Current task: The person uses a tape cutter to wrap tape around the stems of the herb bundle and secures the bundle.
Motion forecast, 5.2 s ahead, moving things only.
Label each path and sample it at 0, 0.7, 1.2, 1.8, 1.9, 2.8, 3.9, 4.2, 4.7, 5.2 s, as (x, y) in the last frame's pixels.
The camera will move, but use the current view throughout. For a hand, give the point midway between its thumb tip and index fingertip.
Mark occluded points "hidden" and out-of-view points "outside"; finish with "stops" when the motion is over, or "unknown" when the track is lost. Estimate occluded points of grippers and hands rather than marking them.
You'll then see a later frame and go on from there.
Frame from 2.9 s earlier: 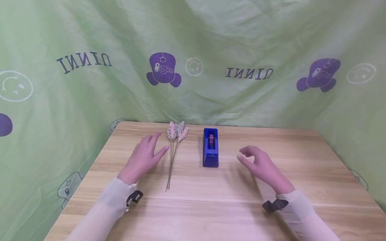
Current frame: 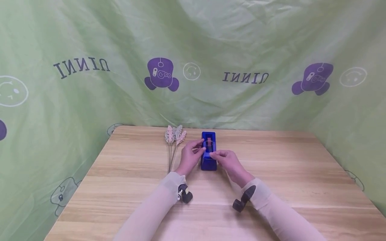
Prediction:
left hand: (205, 144) (205, 144) (204, 145) (205, 144) (204, 144) (204, 145) (205, 144) (203, 143) (176, 157) (170, 172)
right hand: (210, 157) (210, 158) (210, 163) (212, 170) (212, 171) (214, 180) (214, 189) stops

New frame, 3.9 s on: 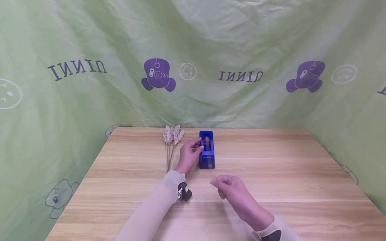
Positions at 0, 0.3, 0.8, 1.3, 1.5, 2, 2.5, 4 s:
pink and grey artificial herb bundle: (171, 146) (171, 146) (171, 145) (171, 146) (171, 146) (171, 146) (169, 145) (170, 155)
left hand: (202, 143) (200, 142) (174, 156) (168, 171) (167, 173) (168, 172) (161, 170) (138, 178)
right hand: (212, 186) (211, 184) (213, 184) (214, 183) (213, 184) (213, 184) (214, 183) (218, 173)

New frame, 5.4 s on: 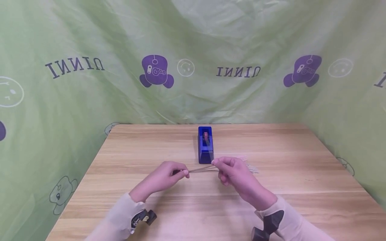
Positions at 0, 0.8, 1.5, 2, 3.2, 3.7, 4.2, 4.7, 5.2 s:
pink and grey artificial herb bundle: (217, 169) (245, 168) (241, 164) (242, 165) (241, 164) (241, 164) (240, 166) (241, 166) (254, 165)
left hand: (188, 177) (205, 172) (206, 170) stops
right hand: (212, 166) (210, 172) (211, 177) (211, 178) (209, 173) (210, 173) (210, 174) (208, 184) (215, 166)

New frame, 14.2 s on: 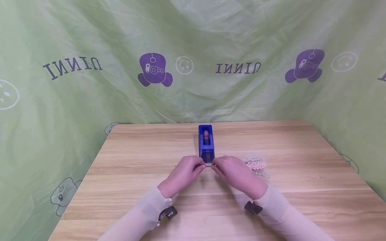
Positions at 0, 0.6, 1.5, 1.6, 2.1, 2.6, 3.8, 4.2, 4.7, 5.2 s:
left hand: (205, 169) (205, 167) (205, 166) (205, 166) (205, 165) (205, 165) (205, 165) (203, 155) (204, 150) (204, 151)
right hand: (213, 170) (213, 168) (211, 166) (211, 166) (213, 165) (212, 165) (208, 160) stops

